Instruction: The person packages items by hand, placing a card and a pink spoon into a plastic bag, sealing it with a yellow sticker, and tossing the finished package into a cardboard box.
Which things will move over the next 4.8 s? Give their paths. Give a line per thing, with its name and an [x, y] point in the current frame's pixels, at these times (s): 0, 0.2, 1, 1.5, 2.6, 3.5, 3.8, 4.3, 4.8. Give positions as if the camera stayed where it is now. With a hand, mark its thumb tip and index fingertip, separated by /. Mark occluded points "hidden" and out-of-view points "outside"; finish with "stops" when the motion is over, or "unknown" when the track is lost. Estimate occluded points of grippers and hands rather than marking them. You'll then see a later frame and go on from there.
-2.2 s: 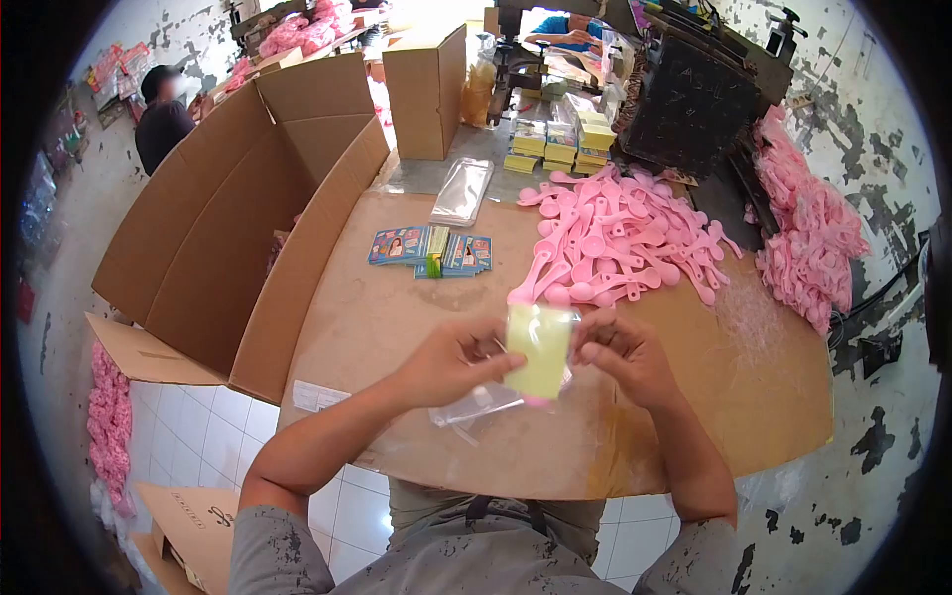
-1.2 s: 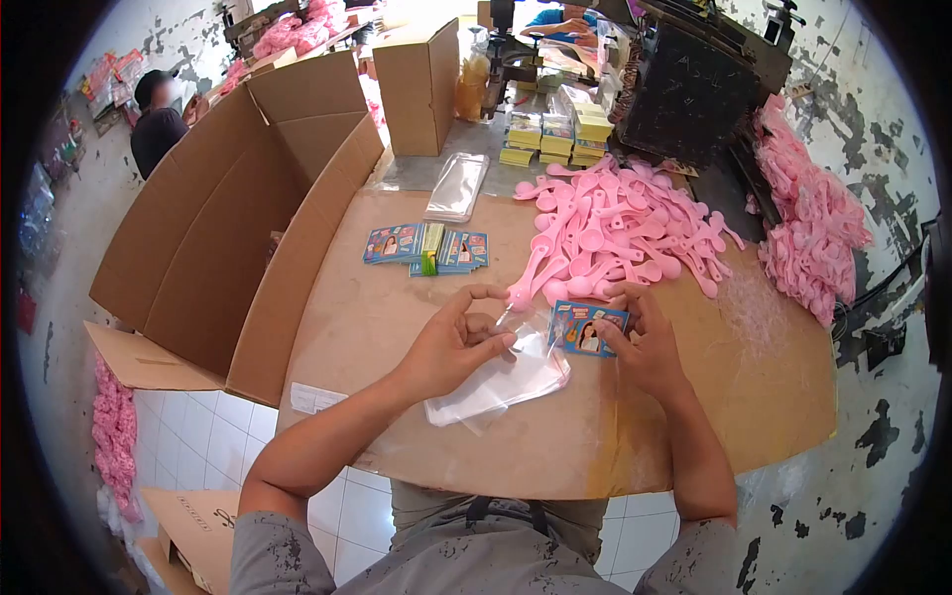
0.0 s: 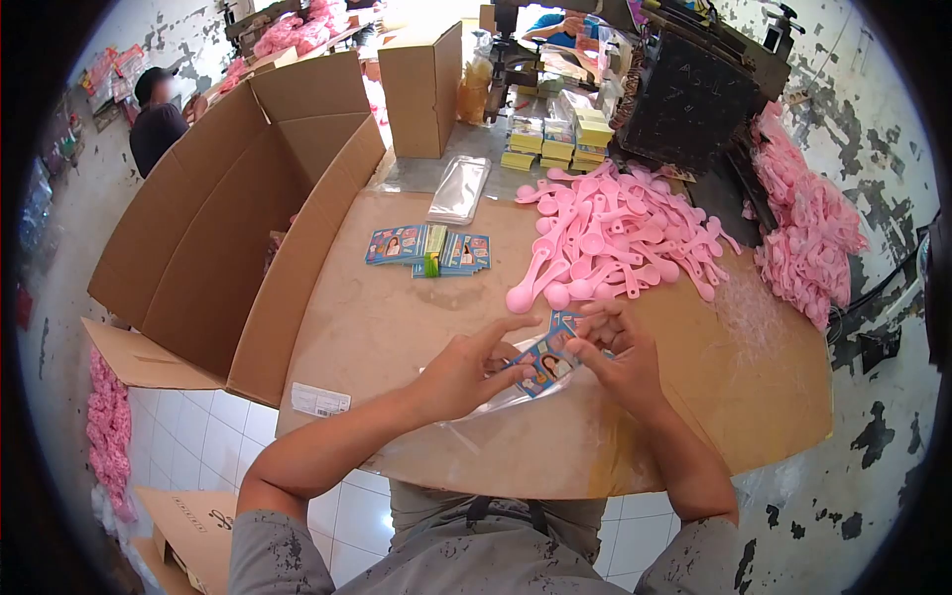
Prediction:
blue picture card with yellow back: [544, 361] [510, 380] [507, 371] [508, 393] [563, 377] [519, 420] [520, 407] [527, 398] [540, 386]
clear plastic bag: [506, 390] [503, 388] [501, 379] [501, 396] [552, 361] [520, 411] [520, 397] [528, 390] [539, 378]
pink plastic spoon: hidden hidden [578, 326] [562, 356] [554, 348] [498, 450] [507, 438] [518, 433] [529, 418]
left hand: [527, 372]/[530, 320] [521, 365]/[529, 321] [517, 351]/[527, 328] [525, 367]/[535, 348] [523, 395]/[546, 343] [521, 382]/[540, 338] [518, 369]/[534, 329] [522, 352]/[531, 317] [519, 356]/[529, 330]
right hand: [572, 346]/[571, 315] [563, 367]/[553, 349] [591, 333]/[579, 318] [572, 342]/[562, 326] [571, 346]/[567, 331] [547, 339]/[549, 323] [740, 344]/[736, 346] [716, 332]/[721, 295] [561, 359]/[553, 340]

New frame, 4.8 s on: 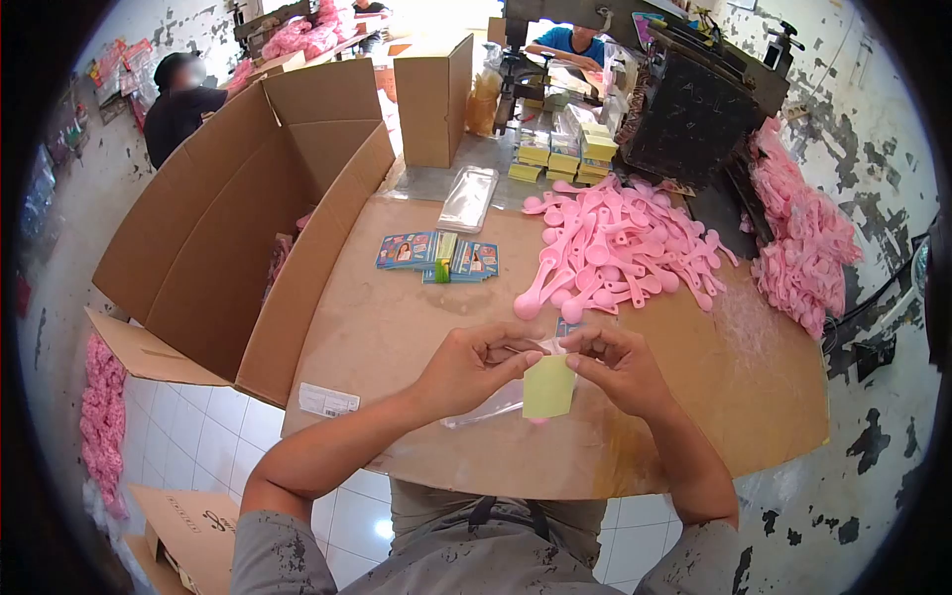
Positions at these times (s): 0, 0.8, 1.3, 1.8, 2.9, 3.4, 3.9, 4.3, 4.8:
blue picture card with yellow back: [573, 330] [573, 330] [573, 330] [573, 330] [603, 341] [594, 347] [596, 347] [539, 360] [511, 377]
clear plastic bag: hidden hidden hidden [495, 402] [516, 380] [506, 341] [515, 384] [516, 384] [511, 375]
left hand: [530, 358]/[539, 334] [535, 358]/[543, 347] [528, 347]/[542, 346] [533, 350]/[539, 325] [519, 354]/[516, 338] [506, 324]/[504, 300] [532, 362]/[535, 326] [535, 366]/[541, 336] [528, 354]/[537, 329]
right hand: [569, 361]/[562, 343] [580, 363]/[574, 352] [586, 363]/[575, 349] [576, 377]/[567, 347] [615, 345]/[614, 332] [603, 345]/[597, 332] [601, 341]/[599, 313] [575, 362]/[567, 347] [551, 296]/[534, 279]

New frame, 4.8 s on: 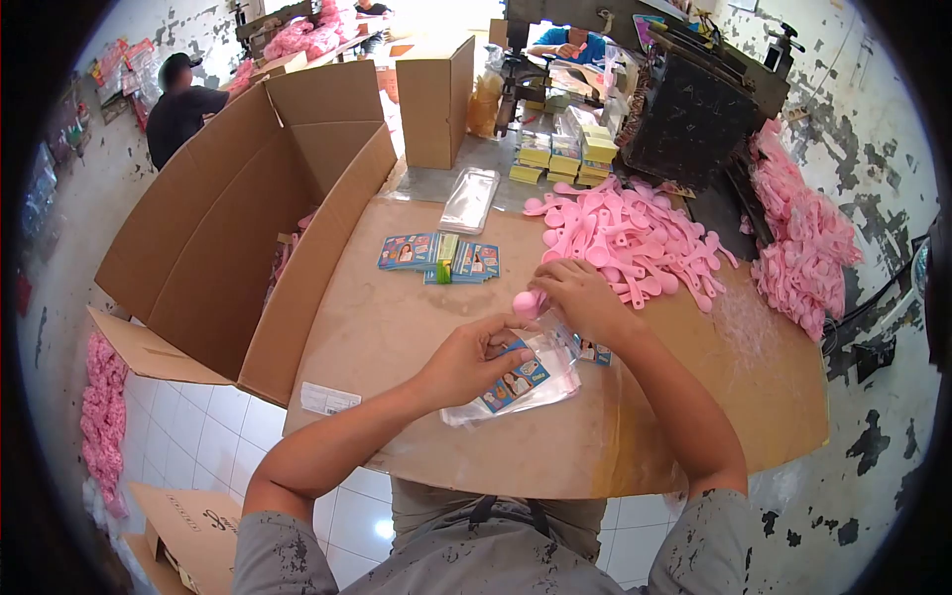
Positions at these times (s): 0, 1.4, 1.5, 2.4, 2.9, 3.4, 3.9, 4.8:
blue picture card with yellow back: [512, 376] [513, 413] [512, 415] [507, 426] [504, 425] [545, 387] [540, 390] [522, 390]
clear plastic bag: [512, 375] [518, 407] [519, 409] [530, 412] [521, 413] [557, 372] [545, 380] [525, 383]
pink plastic spoon: [535, 299] [571, 385] [568, 388] [539, 403] [527, 411] [563, 365] hidden hidden
left hand: [528, 354]/[537, 330] [540, 394]/[546, 380] [544, 395]/[551, 383] [545, 378]/[547, 382] [547, 386]/[556, 391] [531, 362]/[556, 339] [542, 377]/[554, 343] [535, 369]/[548, 336]
right hand: [551, 297]/[535, 280] [573, 346]/[565, 341] [578, 336]/[564, 331] [603, 384]/[564, 344] [562, 411]/[548, 388] [598, 330]/[602, 326] [582, 348]/[580, 330] [679, 335]/[679, 339]

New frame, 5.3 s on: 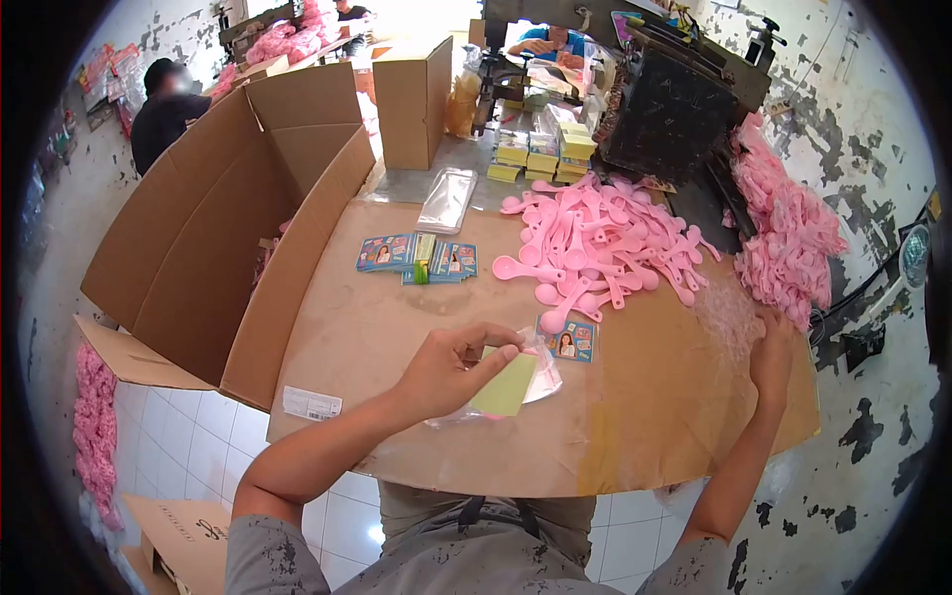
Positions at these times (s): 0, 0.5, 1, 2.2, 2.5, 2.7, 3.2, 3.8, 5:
blue picture card with yellow back: [504, 382] [510, 381] [529, 383] [525, 360] [299, 208] [260, 252] hidden hidden hidden
clear plastic bag: [507, 376] [512, 375] [530, 379] [525, 360] [303, 200] [260, 249] hidden hidden hidden
pink plastic spoon: hidden [507, 414] [529, 418] [537, 397] [321, 163] [259, 249] hidden hidden hidden
blue picture card with yellow back: [570, 339] [570, 339] [570, 339] [570, 339] [570, 339] [572, 335] [597, 326] [540, 376] [499, 382]
left hand: [507, 356]/[513, 349] [508, 342]/[519, 343] [504, 356]/[514, 344] [511, 368]/[516, 352] [395, 250]/[414, 235] [497, 351]/[499, 328] [497, 357]/[497, 338] [491, 331]/[494, 320] [512, 367]/[521, 340]
right hand: [769, 336]/[766, 310] [543, 360]/[534, 342] [560, 353]/[552, 343] [559, 359]/[551, 337] [595, 327]/[598, 308] [582, 350]/[588, 320] [608, 332]/[610, 316] [562, 373]/[554, 357] [576, 319]/[567, 299]

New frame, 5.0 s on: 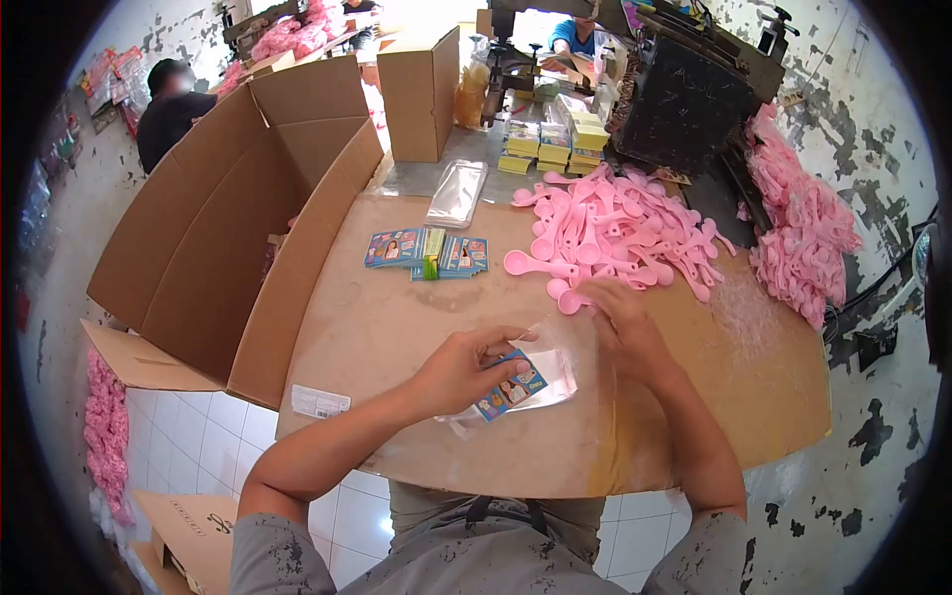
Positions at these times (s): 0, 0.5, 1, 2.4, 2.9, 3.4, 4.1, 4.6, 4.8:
blue picture card with yellow back: [509, 384] [504, 372] [502, 395] [520, 408] [527, 400] [525, 387] [539, 383] stops
clear plastic bag: [503, 388] [495, 381] [498, 398] [513, 404] [521, 395] [522, 382] [540, 375] [547, 377] [546, 380]
pink plastic spoon: [582, 296] [571, 317] [552, 366] hidden [510, 442] [517, 426] [542, 417] stops
left hand: [523, 366]/[533, 338] [518, 358]/[526, 326] [522, 373]/[530, 355] [516, 374]/[531, 331] [519, 367]/[538, 328] [518, 351]/[532, 319] [523, 359]/[534, 333] [517, 359]/[531, 347] [517, 359]/[531, 346]
right hand: [589, 317]/[581, 296] [588, 325]/[586, 313] [566, 351]/[555, 329] [549, 348]/[547, 330] [643, 319]/[645, 321] [774, 338]/[776, 308] [564, 352]/[555, 339] [581, 357]/[569, 350] [578, 361]/[567, 349]

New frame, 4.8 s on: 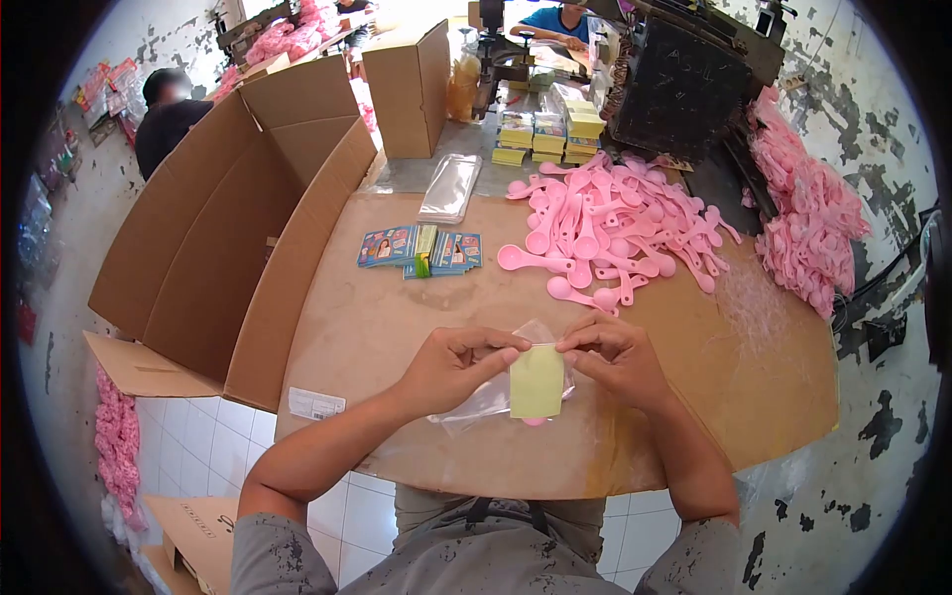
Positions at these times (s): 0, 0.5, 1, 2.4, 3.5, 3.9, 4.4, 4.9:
blue picture card with yellow back: [535, 381] [533, 369] [464, 277] hidden hidden hidden hidden hidden
clear plastic bag: [535, 381] [533, 369] [468, 280] hidden hidden hidden hidden hidden
pink plastic spoon: [534, 419] [539, 407] [501, 326] hidden hidden hidden hidden hidden
stack of blue picture cards: [385, 248] [385, 248] [385, 248] [389, 250] [636, 378] [642, 380] [647, 391] [644, 367]
left hand: [509, 358]/[523, 345] [518, 351]/[524, 310] [444, 295]/[451, 277] [385, 280]/[391, 231] [599, 419]/[627, 352] [606, 393]/[630, 343] [636, 416]/[635, 344] [557, 363]/[564, 309]
right hand: [572, 359]/[561, 347] [559, 373]/[549, 347] [575, 350]/[570, 328] [566, 360]/[564, 347] [621, 382]/[627, 352] [644, 396]/[655, 366] [649, 406]/[660, 367] [653, 378]/[655, 350]

